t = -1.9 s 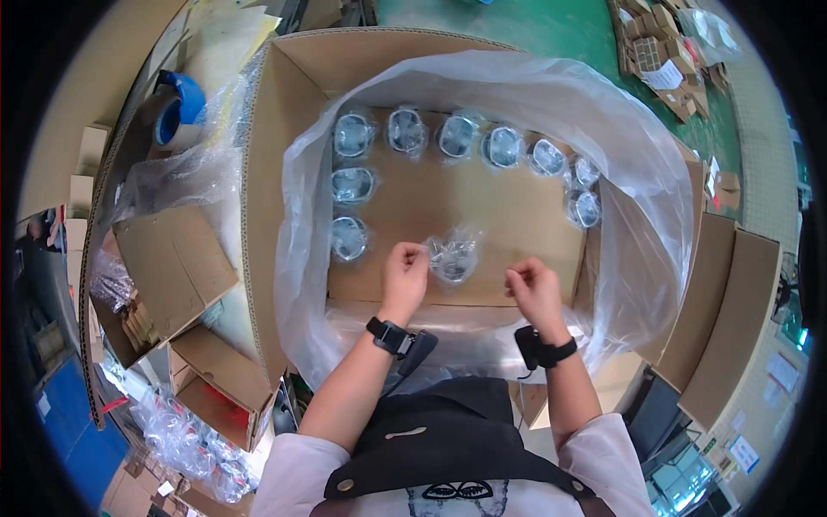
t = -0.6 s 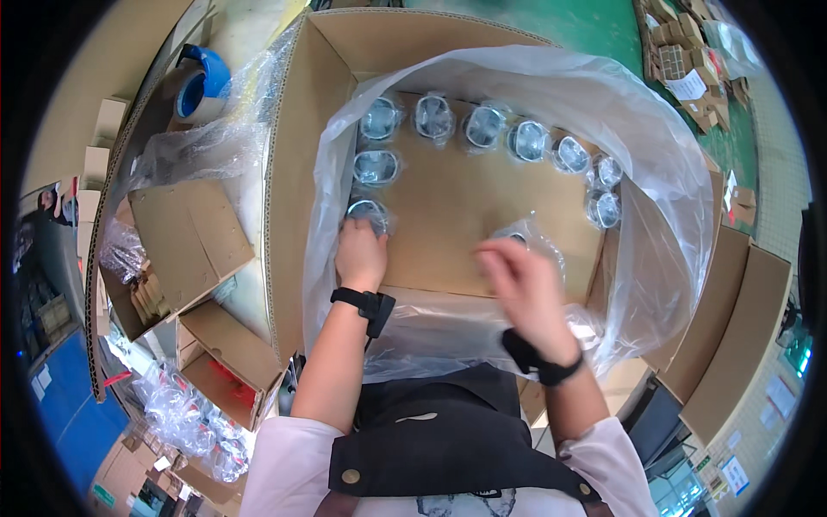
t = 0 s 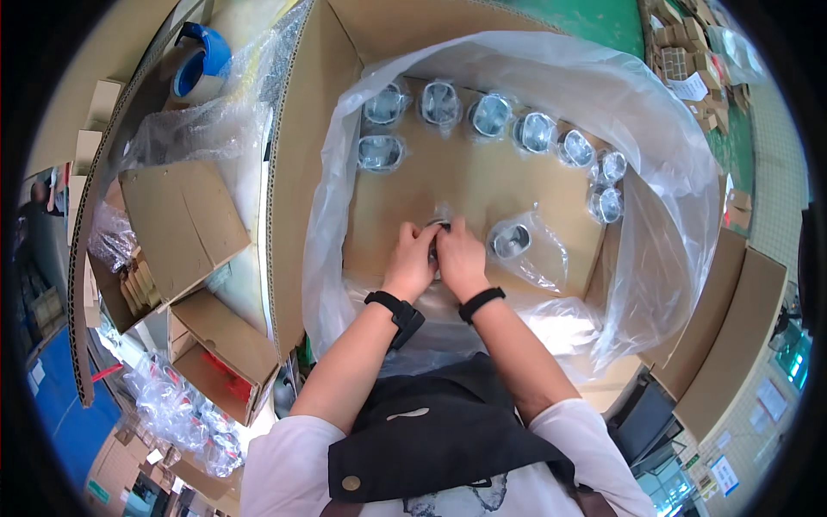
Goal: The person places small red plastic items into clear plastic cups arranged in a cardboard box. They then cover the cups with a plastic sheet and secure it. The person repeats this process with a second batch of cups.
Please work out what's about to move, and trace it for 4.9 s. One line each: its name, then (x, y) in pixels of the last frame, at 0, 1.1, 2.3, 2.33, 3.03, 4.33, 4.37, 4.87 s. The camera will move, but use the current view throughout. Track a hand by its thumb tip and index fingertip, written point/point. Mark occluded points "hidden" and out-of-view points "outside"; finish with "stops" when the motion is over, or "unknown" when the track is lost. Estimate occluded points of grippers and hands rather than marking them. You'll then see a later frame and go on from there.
bagged metal piston: (438, 238) (454, 259) (488, 268) stops
bagged metal piston: (379, 153) (379, 153) (379, 153) (379, 153) (379, 153) (400, 167) (405, 175) (414, 209)
bagged metal piston: (491, 114) (491, 114) (477, 120) (475, 122) (470, 211) (499, 202) stops
left hand: (436, 257)/(437, 227) (470, 289)/(460, 284) (430, 183)/(419, 156) (437, 179)/(425, 152) (459, 215)/(457, 191) (391, 182)/(385, 182) (396, 188)/(391, 189) (404, 217)/(398, 212)
right hand: (445, 246)/(445, 238) (489, 271)/(497, 277) (485, 116)/(486, 116) (482, 124)/(483, 123) (474, 200)/(483, 209) (454, 208)/(457, 201) (440, 206)/(445, 199) (433, 216)/(439, 212)

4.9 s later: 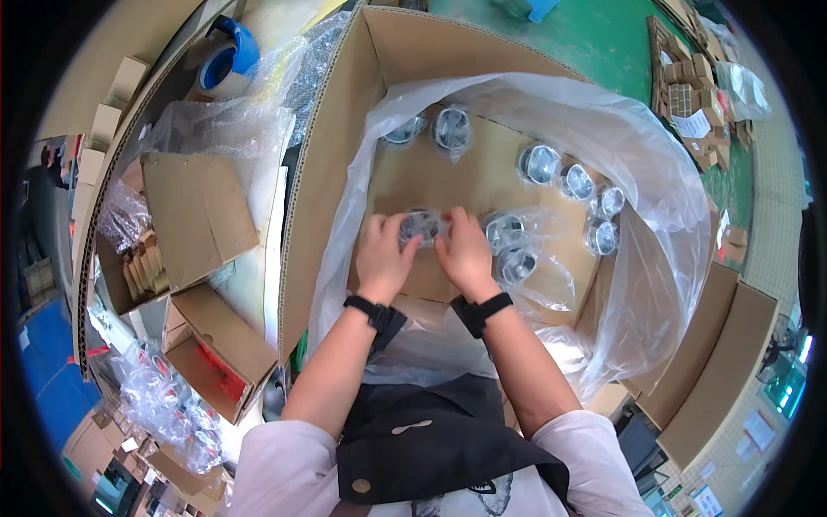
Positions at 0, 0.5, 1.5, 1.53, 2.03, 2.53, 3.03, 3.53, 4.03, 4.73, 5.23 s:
bagged metal piston: (420, 229) (421, 224) (443, 246) (433, 248) stops
bagged metal piston: (401, 128) (401, 128) (401, 128) (401, 128) (401, 128) (401, 128) (401, 128) (401, 128) (401, 128) (404, 152) (406, 170)
bagged metal piston: (451, 128) (451, 128) (451, 128) (451, 128) (442, 174) (464, 188) (471, 196) (447, 210) (472, 202) (468, 203) (465, 203)
left hand: (409, 235)/(404, 231) (441, 265)/(420, 233) (400, 262)/(401, 251) (394, 271)/(396, 260) (408, 190)/(400, 171) (454, 205)/(456, 176) (455, 215)/(454, 202) (445, 231)/(432, 224) (454, 198)/(455, 184) (399, 188)/(393, 169) (389, 185)/(390, 171)
right hand: (437, 237)/(443, 234) (465, 261)/(470, 256) (490, 228)/(490, 227) (497, 225)/(497, 226) (447, 152)/(446, 148) (473, 191)/(478, 190) (502, 203)/(500, 201) (460, 210)/(465, 206) (496, 205)/(502, 191) (398, 121)/(398, 111) (420, 169)/(428, 159)

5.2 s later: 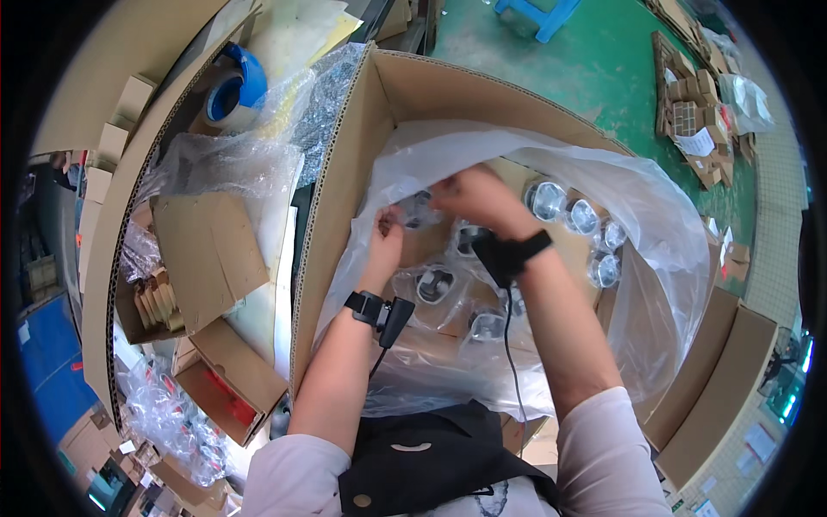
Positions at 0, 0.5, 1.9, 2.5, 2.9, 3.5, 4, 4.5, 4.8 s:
bagged metal piston: (415, 209) (431, 236) (415, 218) stops
bagged metal piston: (583, 217) (583, 217) (565, 254) (567, 333) stops
bagged metal piston: (603, 269) (603, 269) (603, 269) (603, 269) (603, 269) (603, 269) (569, 280) (574, 294) (578, 303)
left hand: (397, 222)/(398, 208) (415, 236)/(407, 229) (594, 364)/(589, 350) (569, 343)/(566, 340) (569, 378)/(583, 362) (540, 403)/(533, 397) (582, 309)/(583, 294) (573, 302)/(573, 289) (574, 315)/(572, 304)
right hand: (428, 209)/(436, 198) (446, 221)/(455, 223) (588, 272)/(594, 268) (585, 360)/(589, 346) (584, 347)/(583, 345) (591, 343)/(588, 332) (578, 284)/(576, 282) (579, 299)/(582, 293) (598, 302)/(606, 291)

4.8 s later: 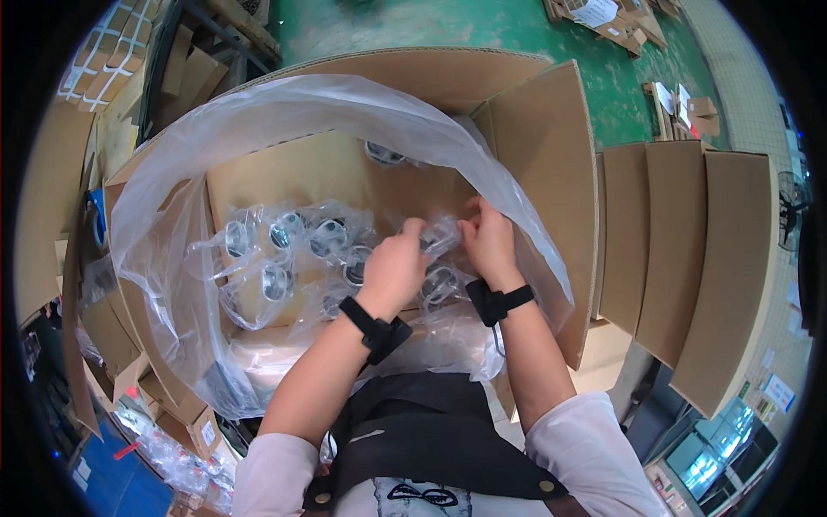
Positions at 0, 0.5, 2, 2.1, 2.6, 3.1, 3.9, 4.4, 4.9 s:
bagged metal piston: (384, 150) (384, 150) (384, 150) (384, 150) (384, 150) (384, 150) (364, 163) (351, 184) (349, 180)
bagged metal piston: hidden hidden (445, 196) (454, 203) (465, 201) (454, 218) stops
bagged metal piston: (438, 237) (423, 235) (413, 238) stops
left hand: (423, 255)/(418, 243) (417, 257)/(405, 244) (407, 256)/(402, 238) (413, 257)/(408, 241) (455, 201)/(445, 190) (422, 201)/(416, 191) (337, 195)/(331, 180) (351, 189)/(344, 179) (347, 186)/(333, 166)
right hand: (464, 225)/(471, 208) (429, 250)/(438, 225) (467, 197)/(473, 202) (472, 190)/(477, 194) (481, 183)/(479, 184) (463, 260)/(476, 259) (378, 159)/(381, 142) (404, 147)/(388, 127) (407, 198)/(401, 199)

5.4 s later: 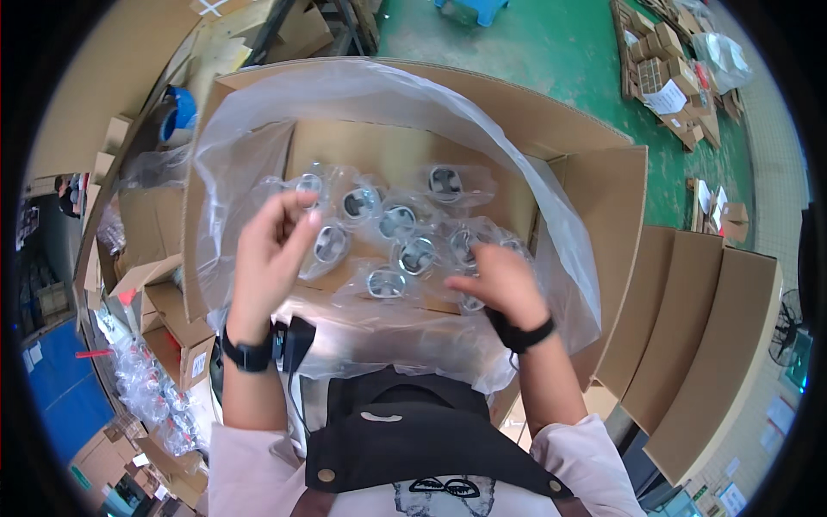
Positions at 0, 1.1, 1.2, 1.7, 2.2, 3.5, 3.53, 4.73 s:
bunch of red packets: hidden (209, 319) (205, 319) (163, 334) (162, 333) (243, 336) (257, 335) (426, 338)
small red packet: hidden hidden hidden hidden hidden (286, 368) (306, 370) (479, 299)
left hand: (319, 219)/(317, 201) (210, 369)/(207, 362) (210, 370)/(208, 364) (136, 341)/(146, 318) (161, 323)/(166, 310) (232, 327)/(245, 321) (248, 325)/(261, 320) (437, 335)/(441, 333)
right hand: (458, 278)/(479, 261) (208, 314)/(206, 309) (204, 315)/(201, 308) (165, 343)/(166, 333) (153, 342)/(140, 314) (274, 400)/(273, 389) (307, 402)/(307, 391) (530, 268)/(534, 267)

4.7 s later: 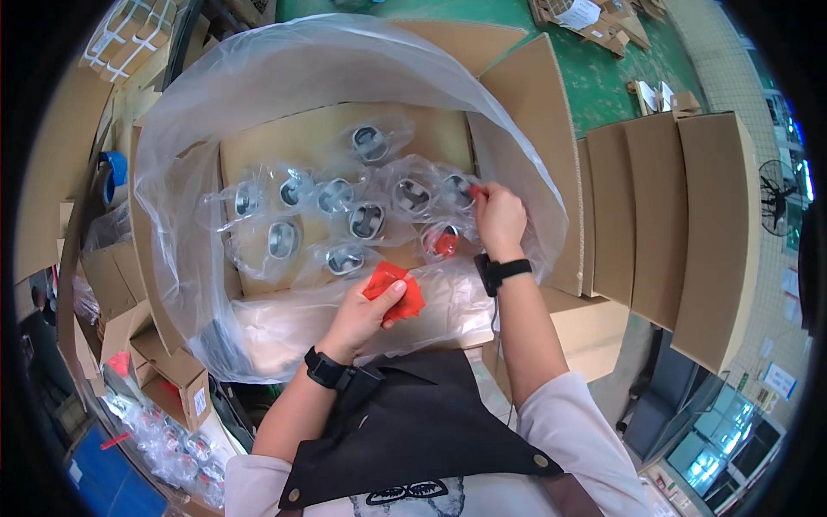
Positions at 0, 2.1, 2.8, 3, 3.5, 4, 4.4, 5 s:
bunch of red packets: (394, 291) (305, 265) (288, 281) (288, 284) (299, 285) (307, 306) (290, 304) (271, 319)
small red packet: (476, 191) hidden (458, 188) stops
small red packet: hidden hidden (334, 270) (335, 273) (394, 211) (363, 218) stops
small red packet: hidden hidden hidden hidden hidden (334, 296) (297, 259) hidden
left hand: (402, 283)/(409, 282) (307, 260)/(313, 247) (294, 277)/(299, 266) (293, 279)/(298, 270) (313, 284)/(317, 274) (318, 303)/(322, 292) (290, 300)/(300, 289) (270, 315)/(281, 302)
right hand: (482, 193)/(486, 191) (374, 133)/(381, 125) (354, 170)/(355, 170) (351, 175)/(351, 177) (382, 215)/(377, 205) (326, 312)/(333, 291) (347, 277)/(340, 259) (321, 231)/(325, 226)

